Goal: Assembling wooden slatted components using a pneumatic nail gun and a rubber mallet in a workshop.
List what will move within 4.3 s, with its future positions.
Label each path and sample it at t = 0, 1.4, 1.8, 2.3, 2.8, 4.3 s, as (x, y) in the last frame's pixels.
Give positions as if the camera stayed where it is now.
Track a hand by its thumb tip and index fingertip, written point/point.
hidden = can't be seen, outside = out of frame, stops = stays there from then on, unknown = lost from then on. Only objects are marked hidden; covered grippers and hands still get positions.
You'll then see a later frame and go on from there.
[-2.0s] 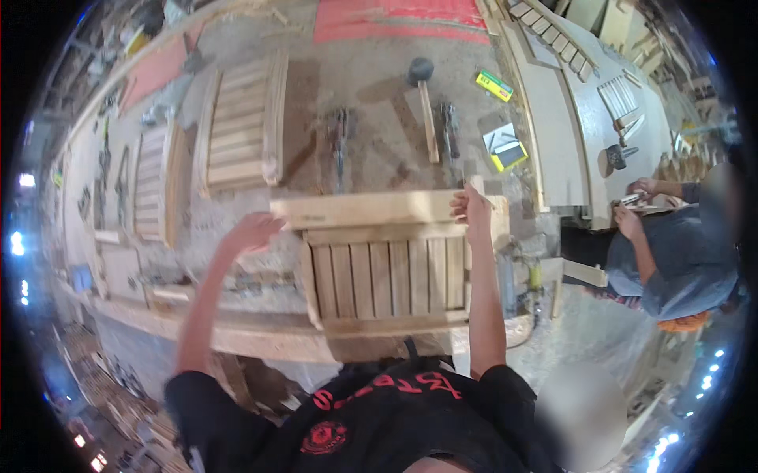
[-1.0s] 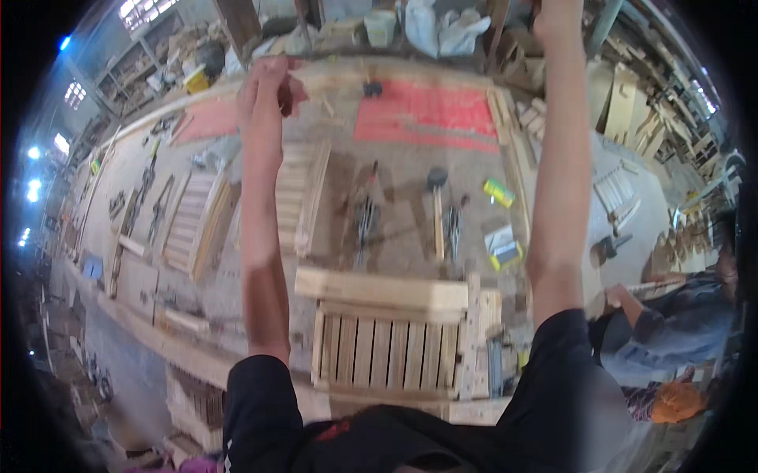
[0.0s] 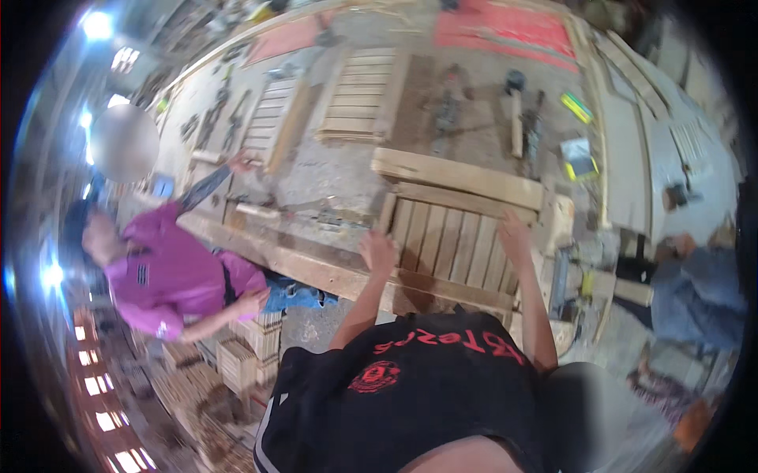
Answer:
slatted wooden panel: (448, 246) (556, 297) (526, 277) (437, 247) (314, 212) (244, 147)
left hand: (387, 244)/(378, 235) (442, 324)/(457, 300) (385, 332)/(404, 289) (364, 287)/(365, 270) (296, 264)/(303, 251) (266, 239)/(251, 242)
right hand: (495, 221)/(499, 212) (694, 346)/(690, 300) (680, 307)/(671, 278) (577, 238)/(583, 199) (397, 177)/(400, 128) (257, 165)/(256, 153)

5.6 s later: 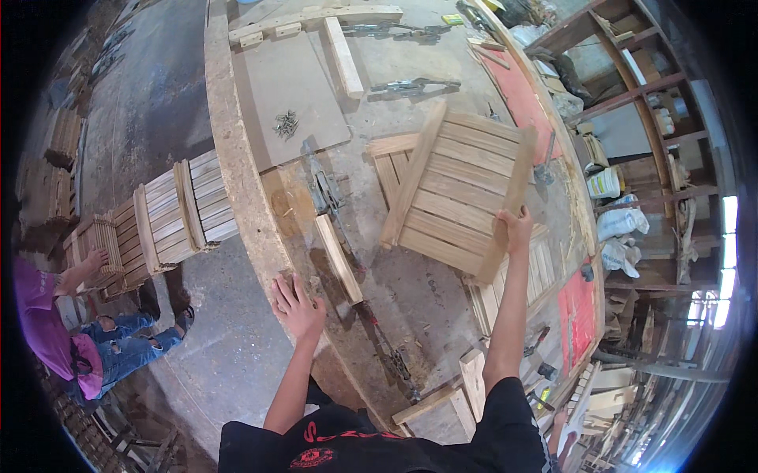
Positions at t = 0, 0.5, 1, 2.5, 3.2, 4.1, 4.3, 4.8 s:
slatted wooden panel: (459, 193) (445, 181) (447, 181) (441, 175) stops
right hand: (500, 212)/(508, 205) (471, 208)/(478, 206) (467, 205)/(473, 209) (427, 240)/(433, 222) (368, 459)/(366, 442) outside/(398, 467) (398, 472)/(404, 464) (397, 467)/(407, 458)

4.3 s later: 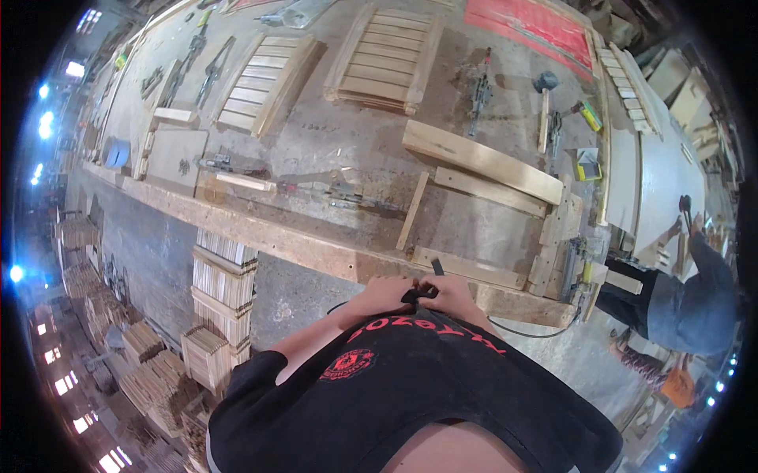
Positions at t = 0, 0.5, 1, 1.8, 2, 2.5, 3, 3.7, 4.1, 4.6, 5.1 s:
slatted wooden panel: (385, 56) (385, 56) (385, 56) (385, 54) (383, 39) (417, 118) (477, 188) (471, 217) (480, 227) (464, 227) (475, 232)
left hand: (410, 311)/(412, 286) (401, 299)/(418, 289) (406, 310)/(411, 296) (420, 300)/(423, 297) (417, 299)/(421, 295) (401, 307)/(418, 298) (411, 195)/(413, 185) (430, 202)/(421, 193) (436, 231)/(431, 233) (398, 226)/(391, 221) (360, 189)/(352, 186)
right hand: (420, 303)/(421, 288) (411, 296)/(416, 279) (474, 239)/(470, 232) (409, 84)/(423, 89) (414, 52)/(415, 57) (501, 175)/(496, 175) (450, 280)/(446, 276) (491, 268)/(494, 267) (492, 269)/(494, 268) (493, 268)/(497, 267) (497, 271)/(501, 269)

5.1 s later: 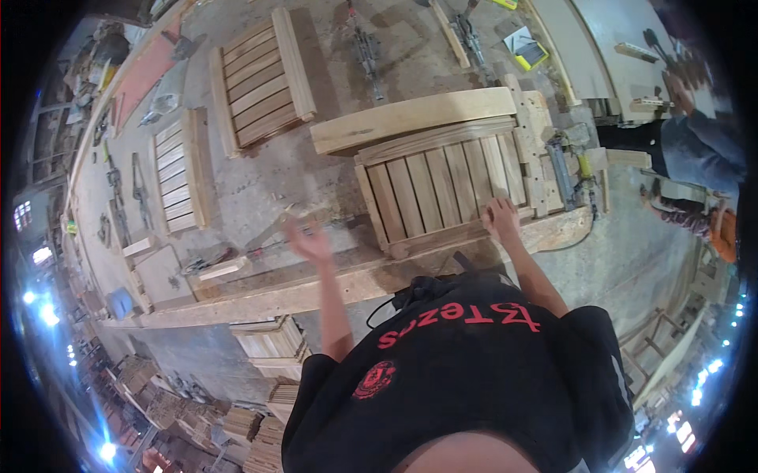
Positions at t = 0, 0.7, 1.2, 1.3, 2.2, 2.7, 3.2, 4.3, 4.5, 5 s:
pneumatic nail gun: (571, 163) (571, 163) (571, 163) (571, 163) (571, 163) (571, 163) (571, 163) (562, 163) (562, 161) (557, 169)
metal push clamp with lever: (290, 231) (308, 230) (304, 233) (307, 235) (320, 215) hidden hidden (322, 220) (314, 222) (317, 225)
left hand: (308, 221)/(299, 223) (280, 238)/(303, 244) (297, 234)/(303, 255) (302, 235)/(303, 256) (326, 207)/(326, 218) (325, 21)/(321, 24) (341, 19)/(343, 39) (321, 211)/(317, 214) (321, 231)/(316, 235) (327, 216)/(319, 221)
right hand: (487, 212)/(490, 209) (485, 220)/(489, 214) (479, 224)/(485, 216) (479, 224)/(486, 216) (484, 200)/(488, 200) outside (456, 17)/(472, 31) (570, 171)/(579, 156) (572, 166)/(582, 153) (568, 165)/(567, 162)

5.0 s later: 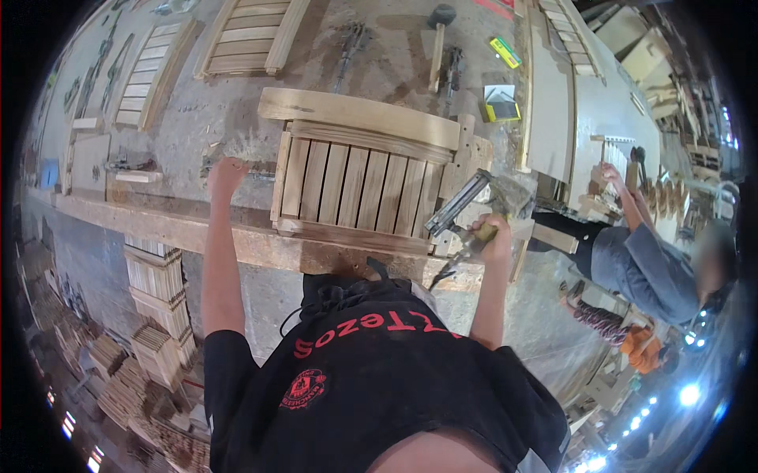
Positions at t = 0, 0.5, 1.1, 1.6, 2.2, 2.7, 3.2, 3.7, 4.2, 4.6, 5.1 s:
pneumatic nail gun: (476, 215) (453, 186) (449, 188) (424, 176) (369, 160) (357, 154) (327, 155) (314, 242) (345, 253) (346, 253) (395, 261)
metal push clamp with lever: (235, 170) (230, 166) (226, 166) (216, 166) (185, 175) (150, 181) (142, 191) (151, 192) (150, 189) (168, 186) (204, 177)
left hand: (246, 165)/(238, 167) (245, 162)/(239, 165) (242, 158)/(238, 163) (244, 158)/(240, 162) (247, 154)/(245, 159) (249, 152)/(249, 157) (252, 151)/(251, 157) (261, 153)/(258, 158) (256, 150)/(254, 156) (253, 149)/(252, 153) (247, 147)/(246, 150)
right hand: (490, 216)/(490, 214) (450, 175)/(451, 183) (444, 176)/(447, 185) (416, 171)/(420, 181) (360, 156)/(370, 159) (347, 152)/(356, 157) (319, 161)/(332, 160) (327, 260)/(324, 229) (357, 272)/(354, 239) (358, 271)/(359, 241) (406, 279)/(406, 249)

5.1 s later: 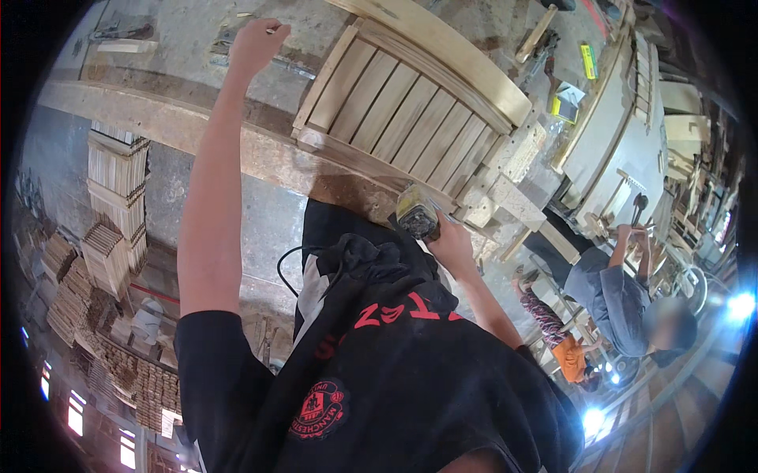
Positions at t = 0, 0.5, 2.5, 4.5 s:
slatted wooden panel: (403, 118) (403, 118) (403, 118) (389, 47)
metal push clamp with lever: (251, 50) (253, 46) (206, 51) (206, 51)
right hand: (424, 238)/(434, 206) (435, 243)/(446, 215) (680, 85)/(671, 65) (467, 110)/(459, 111)

